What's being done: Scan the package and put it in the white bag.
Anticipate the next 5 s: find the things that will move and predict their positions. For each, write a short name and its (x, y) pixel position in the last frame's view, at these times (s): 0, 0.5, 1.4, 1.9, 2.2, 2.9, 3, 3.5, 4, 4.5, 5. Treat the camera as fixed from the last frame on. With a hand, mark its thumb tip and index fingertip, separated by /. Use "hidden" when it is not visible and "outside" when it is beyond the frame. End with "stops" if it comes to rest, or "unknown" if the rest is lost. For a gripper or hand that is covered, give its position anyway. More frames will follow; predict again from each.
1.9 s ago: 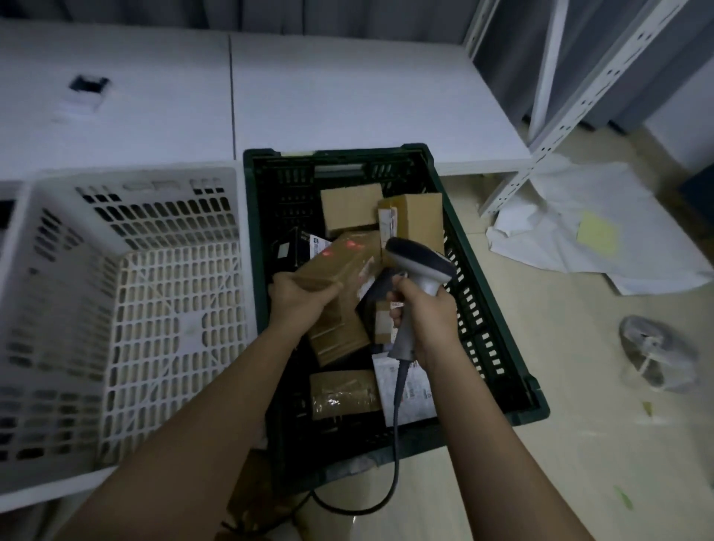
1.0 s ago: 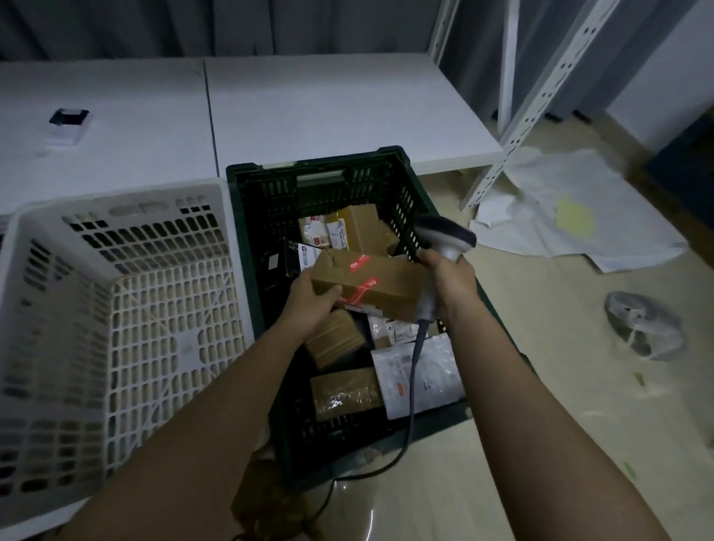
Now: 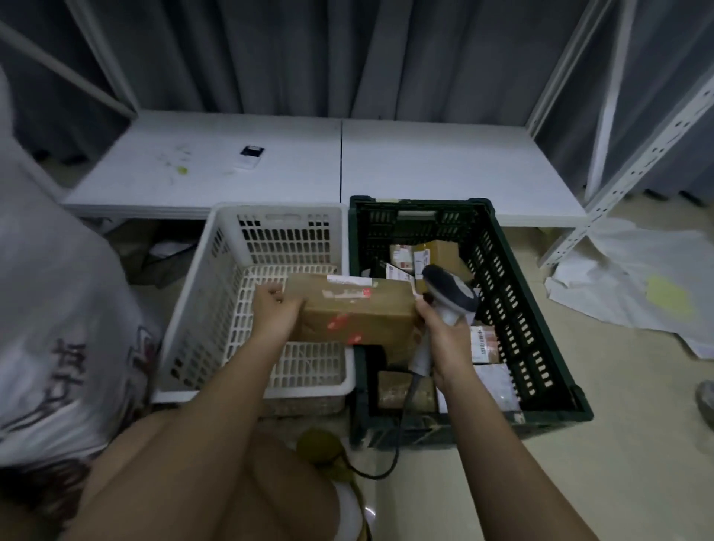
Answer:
gray and black barcode scanner: (446, 303) (427, 322) (416, 319) (415, 337) (422, 343) (415, 320) (405, 309) (265, 127) outside (145, 150) (533, 279)
long cardboard box with red tape: (351, 310) (332, 333) (345, 323) (336, 313) (336, 313) (332, 306) (325, 290) (47, 24) hidden hidden hidden
left hand: (300, 296)/(285, 289) (276, 305)/(265, 316) (317, 361)/(290, 290) (309, 335)/(286, 294) (302, 333)/(279, 291) (305, 331)/(276, 291) (300, 319)/(266, 282) (2, 128)/outside unknown
right hand: (412, 296)/(430, 296) (398, 318)/(420, 318) (394, 331)/(404, 325) (425, 358)/(429, 325) (431, 352)/(436, 327) (415, 352)/(426, 327) (390, 342)/(405, 321) (183, 143)/(217, 164) unknown

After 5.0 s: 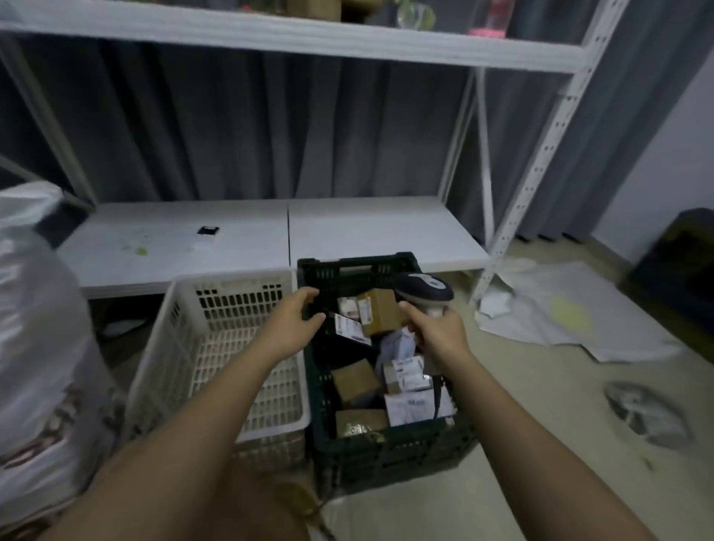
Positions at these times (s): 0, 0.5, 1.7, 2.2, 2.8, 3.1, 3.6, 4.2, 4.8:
gray and black barcode scanner: (426, 301) (420, 336) (381, 278) (236, 182) outside outside outside outside (104, 231)
cardboard box marked 4-3: (356, 382) (362, 376) (313, 285) (132, 209) outside outside outside outside outside
left hand: (324, 310)/(318, 287) (365, 383)/(356, 368) (287, 282)/(252, 258) outside outside outside outside outside outside
right hand: (400, 305)/(409, 319) (402, 336)/(406, 345) (354, 275)/(362, 284) (165, 186)/(217, 182) outside outside outside outside (52, 251)/(80, 262)

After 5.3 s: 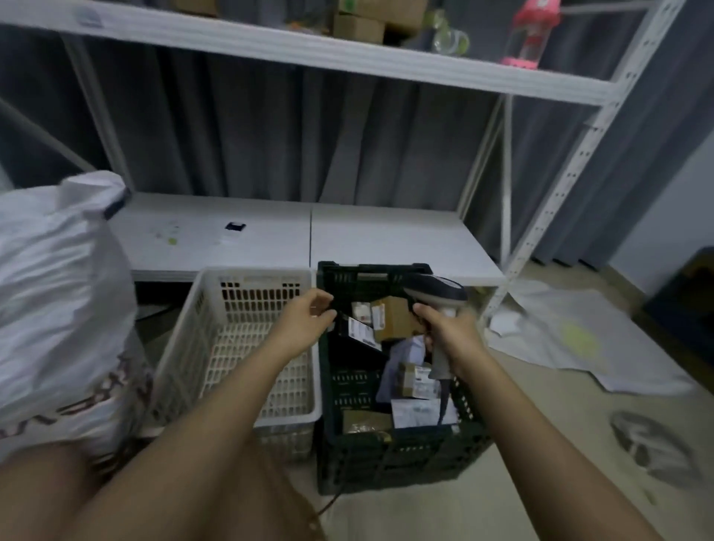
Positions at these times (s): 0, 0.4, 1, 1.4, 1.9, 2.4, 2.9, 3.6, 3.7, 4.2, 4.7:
gray and black barcode scanner: (437, 302) (467, 341) (445, 319) (430, 292) (324, 177) (37, 42) outside outside (28, 135) (354, 224) (503, 342)
small cardboard box marked 1-1: (421, 382) (421, 382) (426, 386) (387, 303) (244, 174) outside outside outside outside hidden hidden
left hand: (334, 310)/(332, 298) (395, 360)/(385, 349) (419, 377)/(410, 369) (367, 300)/(358, 295) (211, 160)/(185, 142) outside outside outside outside (228, 221)/(231, 204) (407, 341)/(404, 331)
right hand: (416, 307)/(424, 320) (449, 344)/(454, 351) (432, 323)/(435, 328) (414, 295)/(414, 300) (290, 171)/(298, 187) outside/(23, 75) outside outside outside/(15, 179) (321, 235)/(329, 245) (478, 345)/(487, 360)

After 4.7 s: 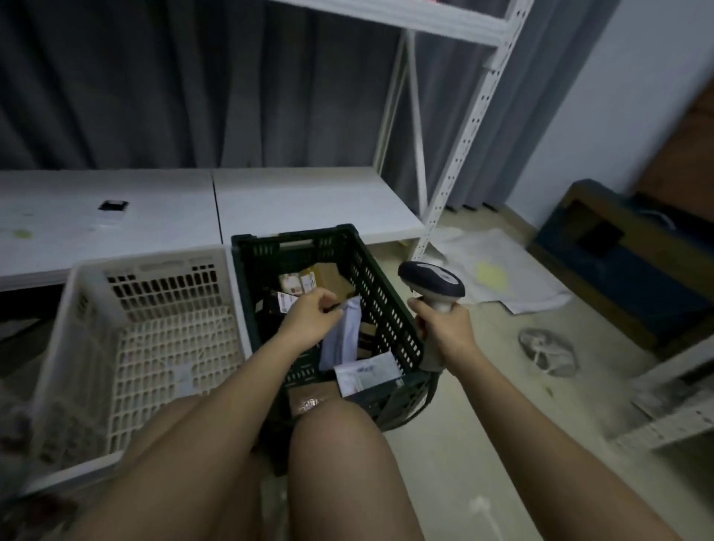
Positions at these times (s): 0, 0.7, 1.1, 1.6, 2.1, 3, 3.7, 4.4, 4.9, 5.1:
gray and black barcode scanner: (434, 293) (421, 292) (422, 290) (358, 252) (283, 260) (271, 274) (275, 275) (266, 259) (48, 146) outside
white plastic mailer pouch: (368, 374) (371, 383) (367, 365) (300, 308) (228, 294) (200, 281) (203, 282) (178, 278) outside hidden
left hand: (340, 310)/(336, 299) (367, 387)/(332, 372) (347, 353)/(339, 344) (294, 276)/(291, 251) (204, 302)/(197, 280) (176, 284)/(171, 275) (177, 283)/(171, 271) (146, 281)/(142, 269) outside unknown
right hand: (411, 301)/(421, 315) (403, 298)/(410, 304) (404, 296)/(410, 303) (330, 264)/(342, 262) (249, 274)/(264, 275) (251, 290)/(262, 296) (259, 291)/(276, 300) (245, 274)/(254, 282) outside/(23, 187) outside

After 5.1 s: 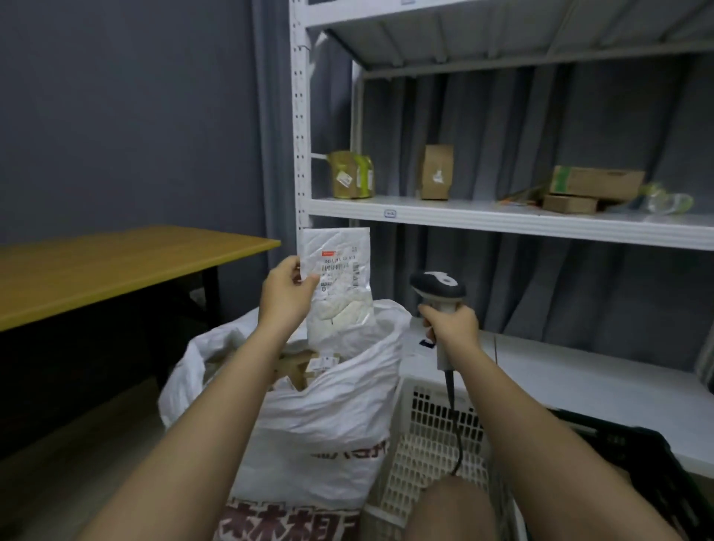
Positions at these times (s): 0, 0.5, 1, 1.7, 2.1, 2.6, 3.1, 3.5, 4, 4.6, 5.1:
gray and black barcode scanner: (440, 299) (403, 290) (520, 331) outside outside outside outside outside outside outside (711, 449)
white plastic mailer pouch: (338, 283) (290, 376) stops
cardboard box with yellow-cornered label: outside outside outside outside outside outside outside outside outside outside (614, 432)
left hand: (316, 272)/(316, 268) (303, 293)/(292, 274) (470, 332)/(464, 315) (613, 520)/(610, 508) outside outside outside outside outside outside/(637, 515) (579, 427)/(567, 400)
right hand: (422, 307)/(426, 314) (388, 303)/(394, 306) (504, 342)/(508, 346) (712, 508)/outside outside outside outside outside outside outside (671, 442)/(676, 448)

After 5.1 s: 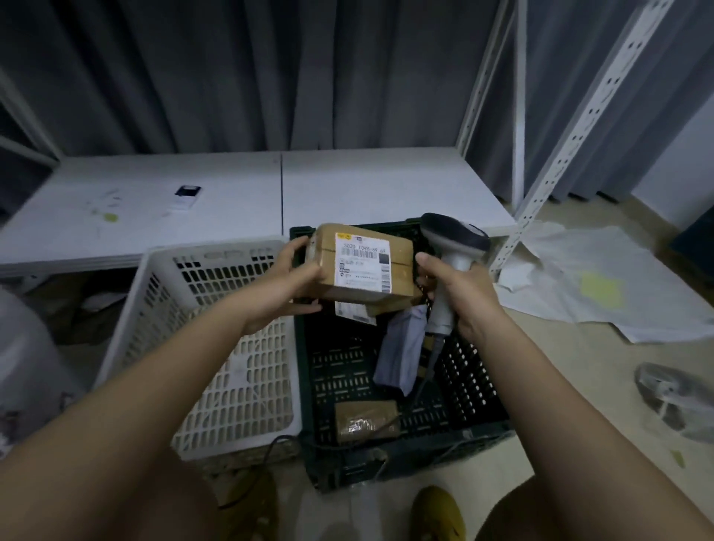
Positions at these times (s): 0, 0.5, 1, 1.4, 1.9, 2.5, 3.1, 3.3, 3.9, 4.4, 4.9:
gray and black barcode scanner: (454, 250) (402, 231) (330, 283) (339, 283) (347, 292) (344, 285) (39, 81) outside outside (358, 277) (462, 267)
cardboard box with yellow-cornered label: (363, 264) (319, 261) (278, 270) (280, 265) (280, 265) (273, 261) outside hidden hidden hidden hidden
left hand: (324, 273)/(315, 236) (285, 270)/(269, 254) (250, 278)/(231, 255) (253, 269)/(230, 251) (254, 267)/(228, 250) (250, 267)/(224, 247) unknown
right hand: (418, 256)/(424, 258) (363, 252)/(374, 251) (308, 303)/(319, 299) (311, 306)/(327, 305) (322, 311)/(342, 326) (317, 304)/(328, 308) outside outside outside (332, 293)/(344, 306) (440, 271)/(452, 279)

